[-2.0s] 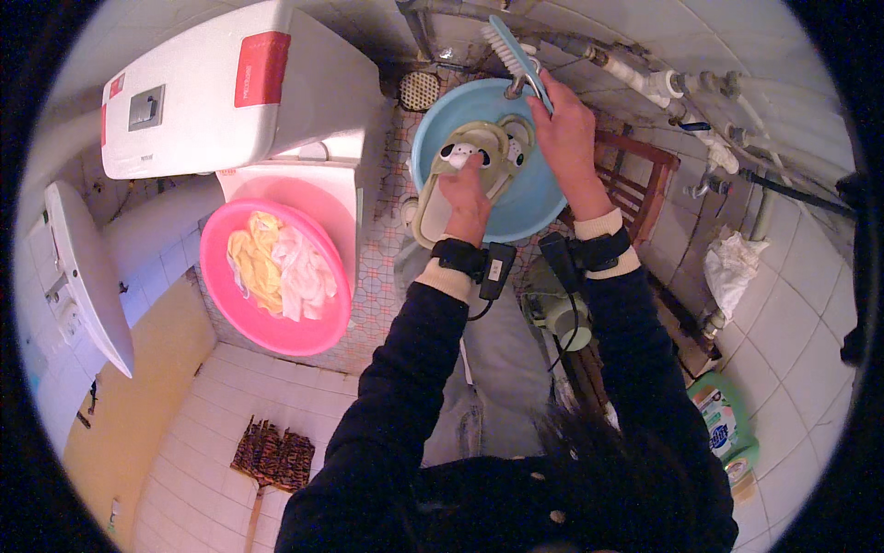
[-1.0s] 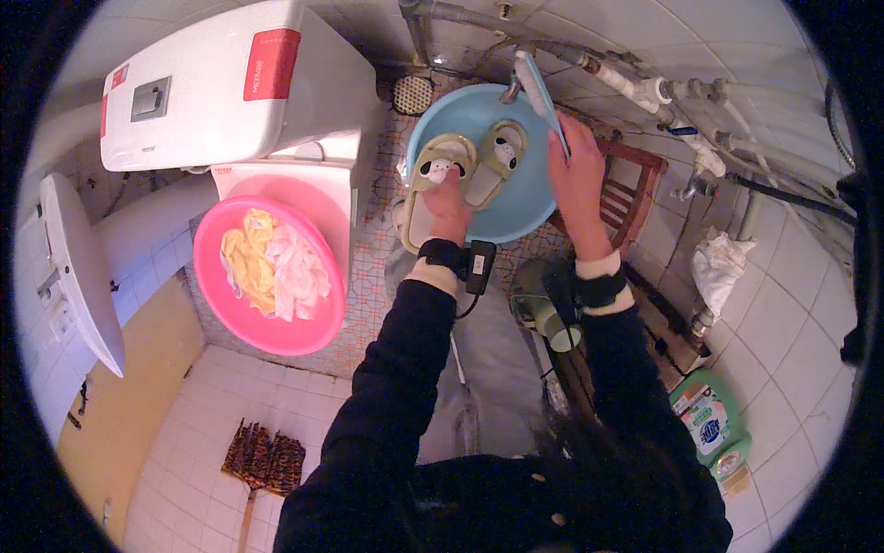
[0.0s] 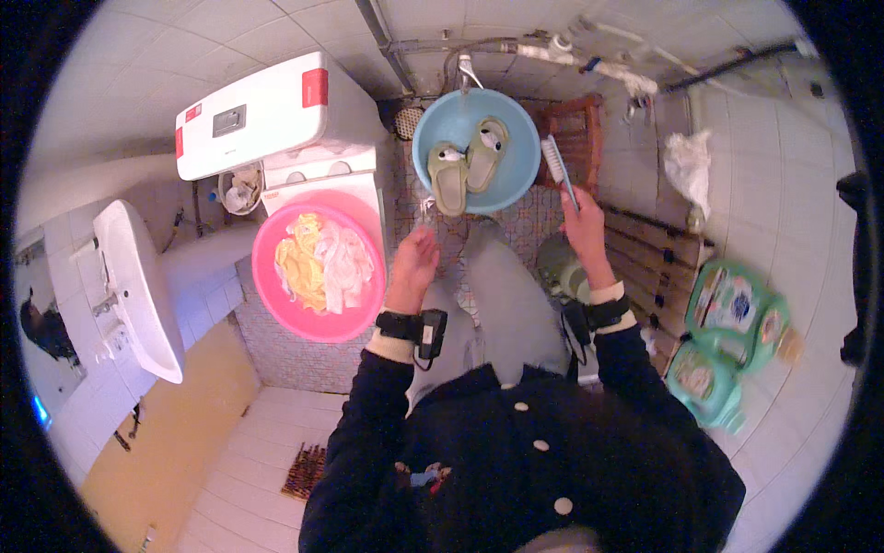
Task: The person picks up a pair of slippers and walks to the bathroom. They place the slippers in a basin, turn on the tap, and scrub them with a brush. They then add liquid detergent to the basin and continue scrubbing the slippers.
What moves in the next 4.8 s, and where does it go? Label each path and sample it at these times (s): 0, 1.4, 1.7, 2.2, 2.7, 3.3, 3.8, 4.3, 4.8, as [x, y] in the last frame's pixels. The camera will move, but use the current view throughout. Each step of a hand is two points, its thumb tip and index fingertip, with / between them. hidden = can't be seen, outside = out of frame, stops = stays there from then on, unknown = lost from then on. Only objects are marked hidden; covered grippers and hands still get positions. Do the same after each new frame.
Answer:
light blue scrub brush: [559, 169] [576, 278] [586, 265] [584, 261] [587, 261] [594, 271] [595, 276] [590, 282] [575, 291]
left hand: [422, 230]/[424, 226] [437, 282]/[442, 278] [440, 277]/[444, 271] [433, 274]/[439, 262] [440, 273]/[444, 267] [444, 278]/[448, 269] [443, 281]/[447, 272] [440, 285]/[445, 279] [426, 279]/[432, 273]
right hand: [565, 197]/[566, 190] [570, 303]/[565, 296] [582, 292]/[576, 285] [582, 283]/[575, 281] [586, 285]/[579, 283] [591, 293]/[582, 292] [590, 299]/[581, 293] [586, 304]/[576, 299] [571, 313]/[564, 313]

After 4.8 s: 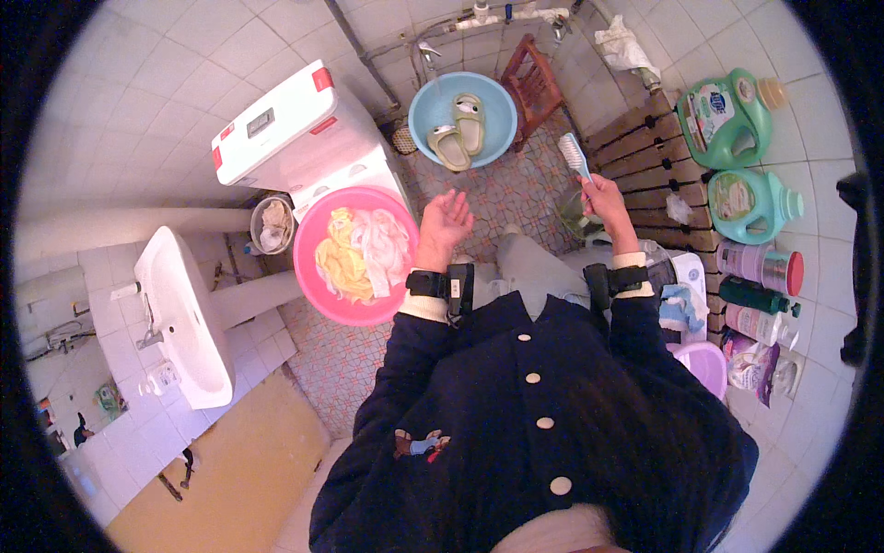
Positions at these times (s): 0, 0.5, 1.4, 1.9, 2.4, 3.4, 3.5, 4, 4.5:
light blue scrub brush: [576, 159] [570, 150] [556, 124] [554, 116] [541, 127] [527, 139] [527, 139] [531, 137] [537, 137]
left hand: [448, 196]/[451, 192] [445, 187]/[448, 184] [426, 106]/[427, 106] [425, 97]/[426, 100] [412, 71]/[409, 75] [442, 63]/[428, 57] [443, 62]/[429, 55] [433, 63]/[418, 56] [429, 61]/[404, 53]
right hand: [583, 179]/[579, 186] [578, 166]/[571, 168] [567, 134]/[561, 137] [565, 124]/[559, 128] [552, 136]/[548, 139] [536, 148]/[533, 149] [536, 149]/[533, 150] [542, 146]/[538, 148] [548, 146]/[545, 148]

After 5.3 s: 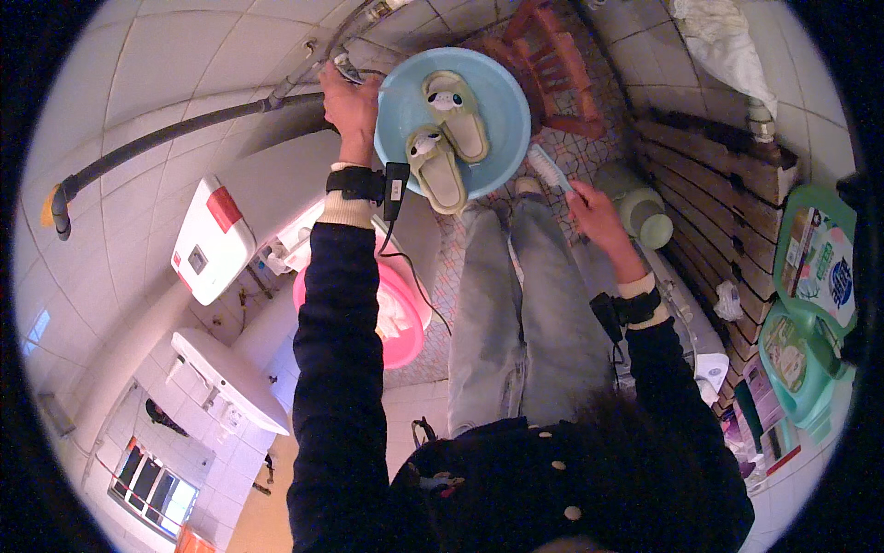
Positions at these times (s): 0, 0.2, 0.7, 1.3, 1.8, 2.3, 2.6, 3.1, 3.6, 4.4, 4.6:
light blue scrub brush: [554, 171] [548, 171] [543, 173] [546, 173] [545, 174] [540, 170] [494, 166] [486, 149] [447, 165] [464, 146] [492, 127]
green dog-face slipper: [435, 169] [435, 169] [435, 169] [435, 169] [435, 169] [435, 169] [435, 169] [435, 169] [433, 161] [449, 147] [444, 139]
right hand: [567, 195]/[565, 185] [563, 194]/[561, 184] [558, 192]/[556, 184] [563, 195]/[558, 189] [562, 195]/[559, 186] [557, 188]/[553, 176] [517, 185]/[507, 168] [500, 156]/[496, 150] [468, 180]/[452, 167] [478, 160]/[469, 149] [514, 153]/[505, 134]

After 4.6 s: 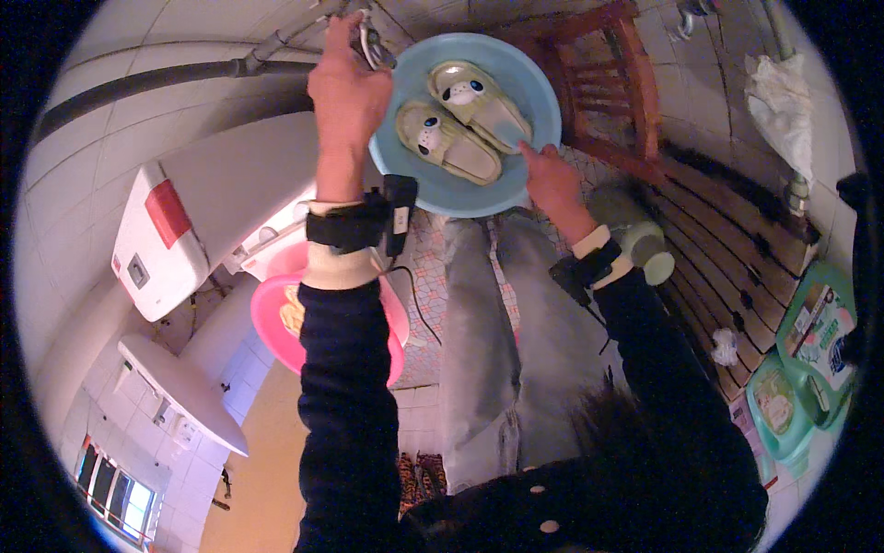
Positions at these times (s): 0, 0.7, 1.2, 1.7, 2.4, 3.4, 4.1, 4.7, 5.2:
light blue scrub brush: [512, 138] [488, 154] [453, 153] [457, 143] [473, 98] [460, 135] [472, 144] [460, 143] [513, 121]
green dog-face slipper: [447, 142] [447, 142] [447, 142] [447, 142] [443, 139] [436, 180] [427, 180] [409, 174] [409, 175]
green dog-face slipper: [477, 105] [454, 109] stops
left hand: [392, 66]/[358, 23] [455, 192]/[429, 153] [481, 225]/[455, 201] [469, 206]/[443, 189] [430, 145]/[446, 139] [441, 153]/[443, 156] [431, 164]/[428, 161] [403, 170]/[400, 166] [398, 168]/[398, 169]
right hand: [533, 172]/[525, 149] [514, 180]/[495, 155] [471, 193]/[464, 159] [478, 181]/[466, 148] [501, 131]/[483, 105] [490, 147]/[467, 136] [509, 165]/[479, 147] [498, 169]/[468, 148] [523, 152]/[513, 127]

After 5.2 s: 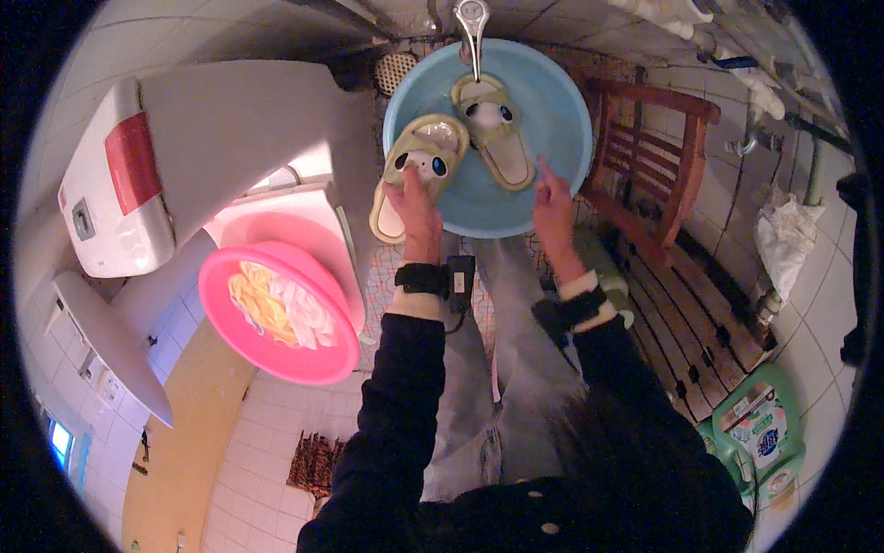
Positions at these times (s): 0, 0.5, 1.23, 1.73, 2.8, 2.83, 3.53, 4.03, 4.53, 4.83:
light blue scrub brush: [541, 155] [489, 145] [499, 162] [501, 138] [520, 156] [515, 159] [526, 168] [518, 164] [513, 151] [515, 161]
green dog-face slipper: [417, 176] [427, 173] [443, 180] [456, 181] [451, 157] [451, 157] [461, 163] [457, 145] [459, 137] [459, 137]
left hand: [408, 164]/[403, 163] [439, 158]/[422, 156] [451, 165]/[428, 165] [460, 164]/[438, 162] [454, 152]/[441, 139] [454, 153]/[442, 140] [474, 182]/[453, 165] [474, 203]/[480, 181] [493, 202]/[492, 188] [504, 203]/[500, 195]
right hand: [539, 189]/[541, 162] [516, 189]/[500, 160] [520, 196]/[503, 166] [526, 182]/[515, 152] [527, 185]/[525, 163] [520, 189]/[518, 167] [525, 175]/[531, 159] [531, 197]/[522, 178] [523, 176]/[515, 155] [530, 192]/[520, 171]

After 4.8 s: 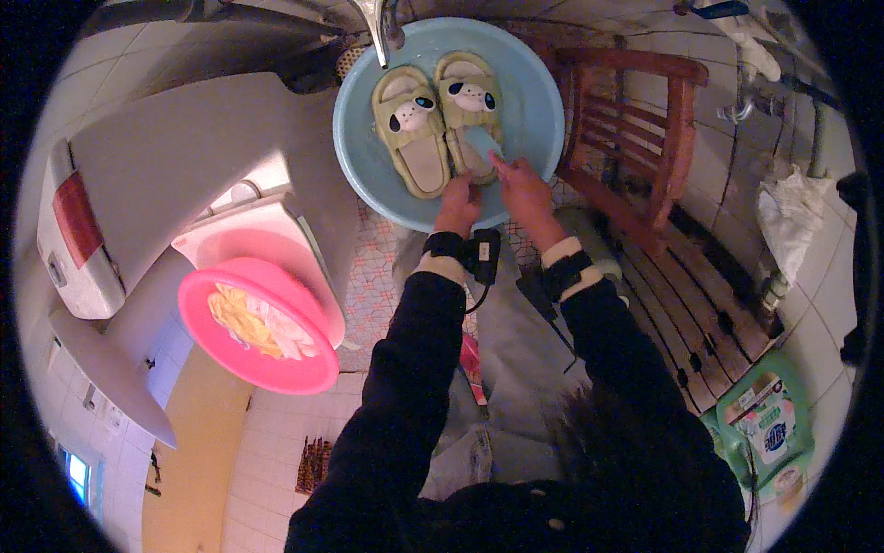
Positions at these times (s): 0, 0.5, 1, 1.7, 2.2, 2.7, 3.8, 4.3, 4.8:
light blue scrub brush: [486, 147] [484, 152] [476, 191] [487, 136] [453, 142] [458, 145] [480, 181] [422, 177] [423, 171]
green dog-face slipper: [470, 115] [467, 132] [466, 135] [467, 146] [458, 138] [457, 138] [441, 161] stops
left hand: [479, 193]/[474, 185] [461, 177]/[467, 176] [453, 176]/[461, 173] [458, 182]/[460, 179] [452, 190]/[437, 174] [453, 191]/[438, 177] [422, 176]/[411, 156] [421, 178]/[413, 154] [427, 183]/[421, 162]
right hand: [505, 179]/[492, 157] [500, 190]/[486, 163] [494, 216]/[480, 197] [501, 160]/[493, 138] [480, 177]/[462, 153] [478, 179]/[464, 154] [496, 215]/[490, 188] [435, 205]/[424, 181] [437, 207]/[427, 182]

